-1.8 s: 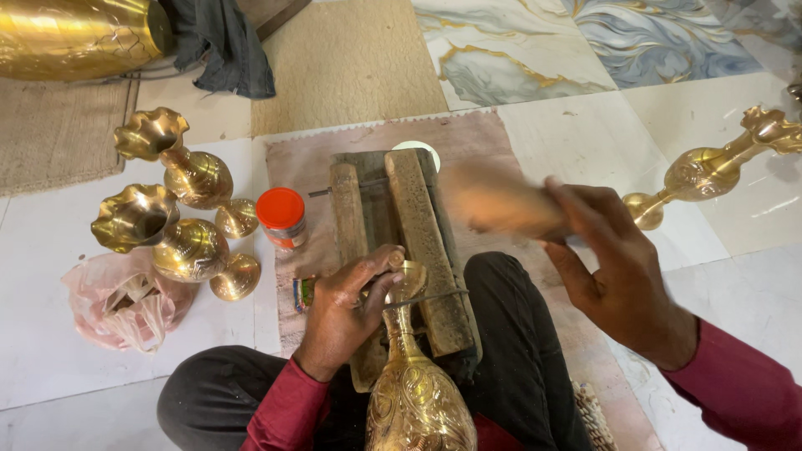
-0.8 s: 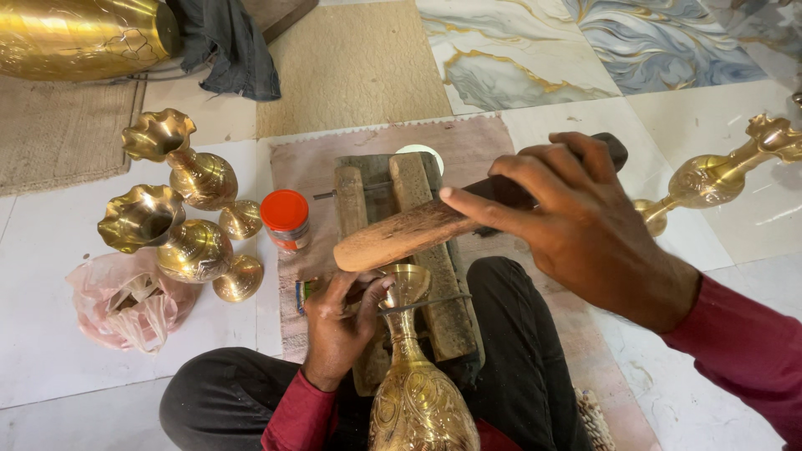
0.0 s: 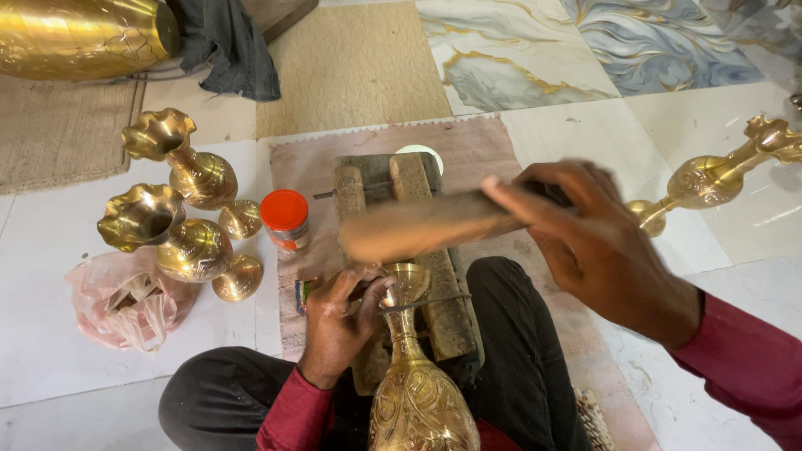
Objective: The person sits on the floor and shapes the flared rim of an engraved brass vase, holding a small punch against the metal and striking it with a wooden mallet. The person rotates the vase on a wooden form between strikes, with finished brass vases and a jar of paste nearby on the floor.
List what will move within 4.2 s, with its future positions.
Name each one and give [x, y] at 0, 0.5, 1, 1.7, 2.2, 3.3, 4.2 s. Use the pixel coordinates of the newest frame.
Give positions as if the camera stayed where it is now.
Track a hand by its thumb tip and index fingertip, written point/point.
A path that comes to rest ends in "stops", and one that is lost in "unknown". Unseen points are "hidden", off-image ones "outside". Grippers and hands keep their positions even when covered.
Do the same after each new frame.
wooden mallet: [474, 217] [473, 232] [519, 252] [520, 317] [563, 298] [565, 309] [592, 296]
small metal punch: [358, 283] [358, 289] [335, 250] [464, 270] [465, 266] [469, 267] [473, 268]
left hand: [386, 286]/[378, 267] [384, 290]/[385, 269] [356, 259]/[335, 234] [446, 284]/[475, 257] [448, 282]/[479, 252] [439, 279]/[480, 257] [440, 282]/[485, 259]
right hand: [524, 220]/[491, 181] [524, 229]/[497, 191] [536, 296]/[533, 245] [523, 369]/[535, 321] [543, 345]/[562, 303] [552, 339]/[567, 308] [559, 341]/[586, 304]

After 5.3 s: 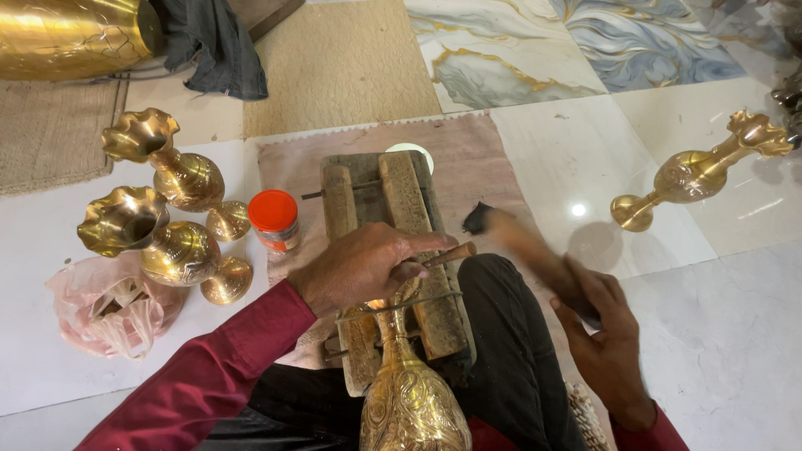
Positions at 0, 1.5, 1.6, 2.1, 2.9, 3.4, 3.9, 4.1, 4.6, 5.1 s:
wooden mallet: [545, 266] [594, 265] [547, 278] [527, 287] [516, 236] [536, 243] [541, 242] [528, 246] [548, 245] [517, 251]
small metal punch: [444, 258] [454, 259] [454, 259] [419, 238] [416, 252] [421, 255] [425, 255] [429, 253] [431, 254] [397, 255]
left hand: [429, 279]/[456, 240] [430, 280]/[467, 249] [434, 280]/[470, 248] [415, 263]/[434, 212] [409, 276]/[425, 238] [419, 273]/[440, 232] [416, 275]/[436, 234] [410, 275]/[432, 237] [417, 275]/[442, 238] [394, 276]/[412, 240]
right hand: [555, 303]/[570, 258] [563, 313]/[585, 270] [558, 315]/[570, 279] [539, 329]/[547, 280] [567, 266]/[556, 223] [565, 276]/[566, 229] [563, 281]/[571, 239] [565, 285]/[563, 244] [565, 284]/[576, 243] [540, 291]/[540, 238]

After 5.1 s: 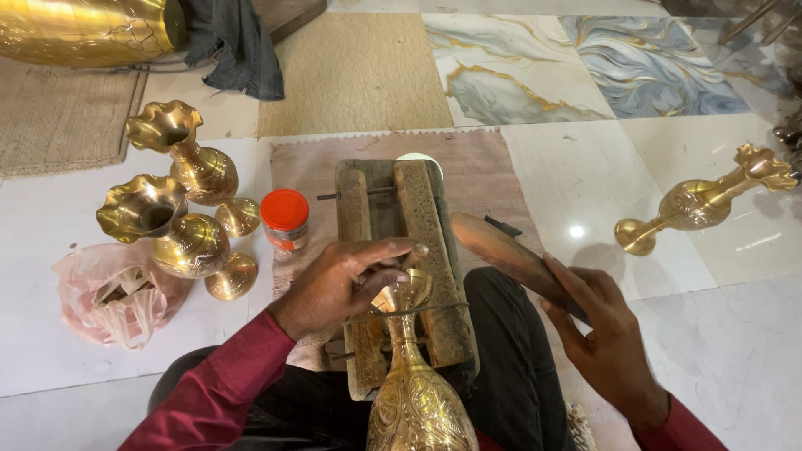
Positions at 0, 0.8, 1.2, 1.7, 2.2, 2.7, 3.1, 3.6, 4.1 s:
wooden mallet: [524, 266] [507, 251] [527, 247] [503, 256] [504, 256] [525, 281] [527, 321] [510, 329] [581, 320]
small metal punch: [406, 262] [403, 265] [409, 267] [403, 270] [406, 268] [410, 242] [467, 282] stops
left hand: [402, 282]/[422, 248] [403, 285]/[415, 248] [404, 286]/[419, 248] [403, 283]/[417, 254] [403, 283]/[424, 251] [407, 268]/[422, 221] [446, 293]/[487, 270] [431, 296]/[478, 275] [440, 299]/[486, 276]
right hand: [545, 307]/[548, 254] [562, 276]/[538, 236] [553, 282]/[546, 233] [557, 278]/[533, 244] [556, 285]/[537, 250] [543, 320]/[547, 266] [519, 367]/[535, 333] [511, 372]/[527, 339] [545, 358]/[567, 329]

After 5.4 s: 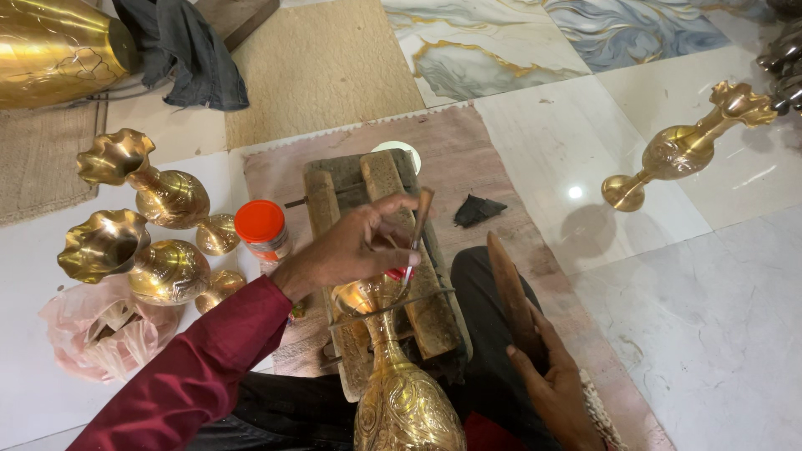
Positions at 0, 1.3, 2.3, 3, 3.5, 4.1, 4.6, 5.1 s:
wooden mallet: [516, 304] [497, 307] [520, 275] [521, 289] [520, 288] [532, 273] [526, 263] [530, 259]
small metal punch: [419, 231] [418, 246] [426, 275] [428, 272] [422, 273] [418, 274] [413, 273] [411, 271]
left hand: [415, 259]/[423, 206] [411, 275]/[425, 228] [403, 289]/[440, 263] [410, 290]/[438, 255] [406, 289]/[435, 255] [406, 290]/[429, 258] [404, 289]/[426, 259] [398, 293]/[424, 260]
right hand: [510, 347]/[527, 303] [499, 347]/[513, 306] [537, 320]/[550, 273] [538, 322]/[535, 291] [538, 320]/[537, 287] [550, 312]/[561, 267] [547, 305]/[556, 257] [549, 302]/[563, 258]

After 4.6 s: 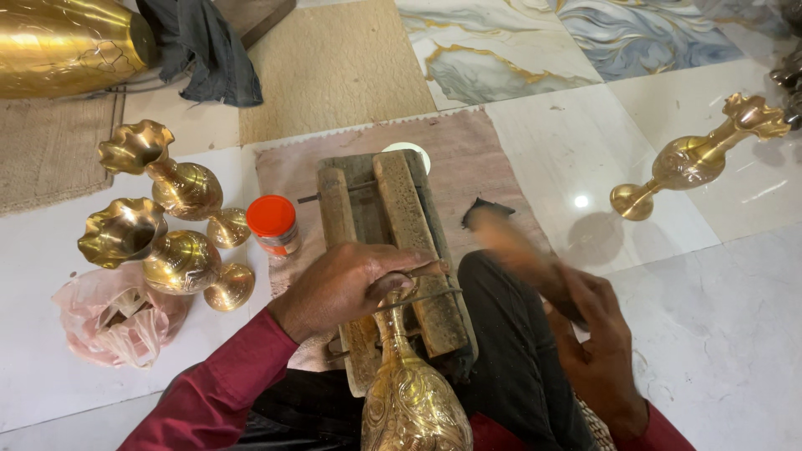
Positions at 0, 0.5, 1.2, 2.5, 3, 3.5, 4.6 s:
wooden mallet: [533, 266] [537, 262] [516, 260] [518, 240] [504, 243] [466, 254] [451, 261]
small metal punch: [421, 272] [419, 270] [408, 272] [385, 276] [373, 282] [362, 286] [337, 305]
left hand: [412, 287]/[435, 258] [405, 291]/[432, 259] [399, 289]/[423, 260] [389, 287]/[397, 259] [381, 288]/[389, 259] [380, 290]/[385, 274] [362, 297]/[367, 281]
right hand: [552, 308]/[563, 261] [555, 305]/[570, 262] [558, 299]/[553, 253] [543, 281]/[552, 226] [543, 278]/[539, 226] [534, 276]/[507, 232] [542, 264]/[484, 244]

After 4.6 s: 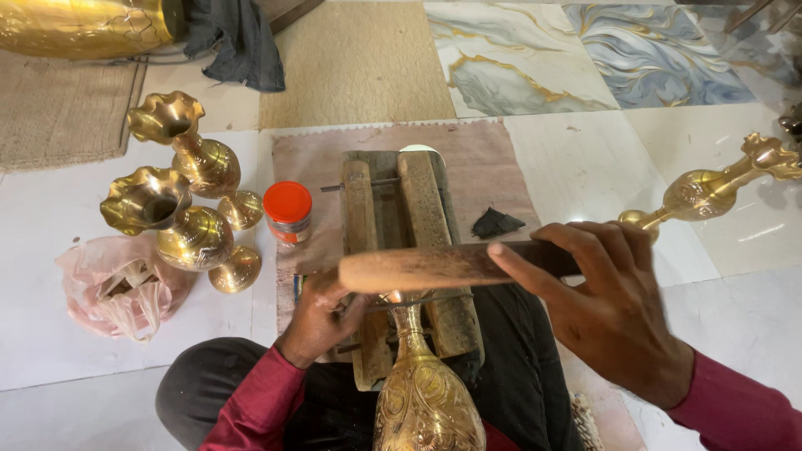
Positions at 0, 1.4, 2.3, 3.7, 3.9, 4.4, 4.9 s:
wooden mallet: [470, 266] [531, 279] [509, 259] [457, 222] [448, 225] [459, 218] [464, 218]
small metal punch: [346, 298] [420, 282] [398, 283] [376, 275] stops
left hand: [370, 293]/[378, 277] [401, 298]/[430, 266] [398, 298]/[417, 271] [395, 289]/[388, 255] [394, 290]/[386, 261] [393, 291]/[381, 255] [396, 286]/[384, 247]
right hand: [558, 278]/[508, 251] [553, 315]/[574, 264] [548, 297]/[552, 245] [523, 236]/[466, 207] [517, 234]/[463, 206] [531, 237]/[471, 203] [532, 236]/[475, 205]

